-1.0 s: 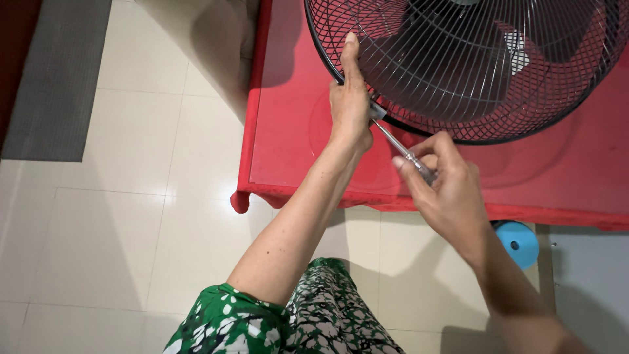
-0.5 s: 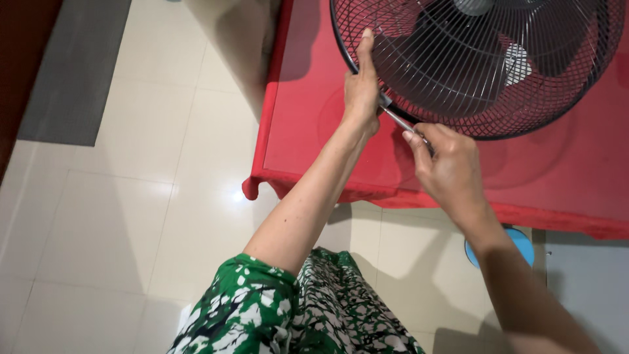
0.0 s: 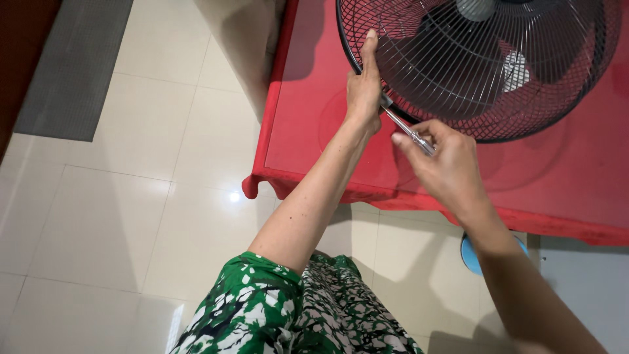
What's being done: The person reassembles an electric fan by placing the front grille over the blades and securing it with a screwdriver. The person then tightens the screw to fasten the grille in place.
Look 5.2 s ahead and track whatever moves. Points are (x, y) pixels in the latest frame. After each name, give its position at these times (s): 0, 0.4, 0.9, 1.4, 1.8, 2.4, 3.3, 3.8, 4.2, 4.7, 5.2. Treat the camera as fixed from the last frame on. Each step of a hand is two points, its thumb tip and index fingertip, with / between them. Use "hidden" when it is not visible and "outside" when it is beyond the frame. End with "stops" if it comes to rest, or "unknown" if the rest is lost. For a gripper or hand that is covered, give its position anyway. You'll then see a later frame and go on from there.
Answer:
black electric fan with wire grille: (480, 37) (479, 35) (486, 29) (483, 28) (483, 26) (476, 12) (463, 25) (461, 42) (452, 51) (459, 45) (461, 46)
slim clear-handled screwdriver: (408, 131) (402, 126) (401, 129) (399, 134) (405, 166) (420, 160) (446, 151) stops
left hand: (369, 35)/(383, 73) (367, 37)/(376, 77) (368, 34)/(385, 70) (366, 39)/(365, 72) (357, 37)/(376, 59) (342, 39)/(330, 49) (333, 56)/(334, 47) (331, 72)/(334, 64) (331, 83)/(334, 78) (336, 76)/(337, 74) (335, 33)/(334, 34)
right hand: (403, 140)/(413, 138) (401, 134)/(410, 135) (405, 130)/(397, 146) (400, 135)/(405, 141) (407, 171)/(410, 164) (421, 149)/(416, 137) (598, 24)/(564, 29) outside/(561, 21) outside/(557, 31) (590, 4)/(562, 34) (582, 5)/(566, 35)

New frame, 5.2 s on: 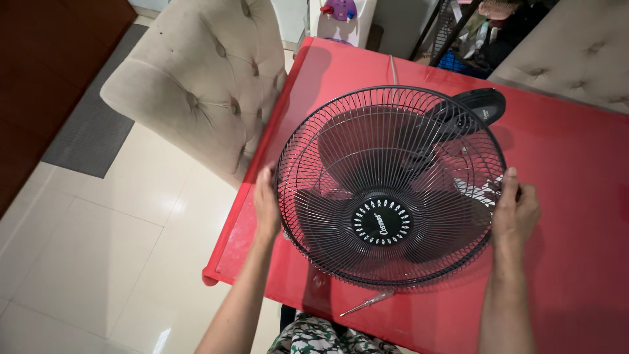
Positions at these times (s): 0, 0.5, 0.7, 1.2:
black electric fan with wire grille: (389, 191) (381, 208) (379, 205) (383, 187)
left hand: (264, 170)/(274, 161) (328, 115)/(322, 114) (333, 112)/(328, 115) (346, 111)/(345, 112)
right hand: (511, 171)/(506, 189) (433, 109)/(439, 101) (413, 104)/(417, 106) (410, 101)/(410, 102)

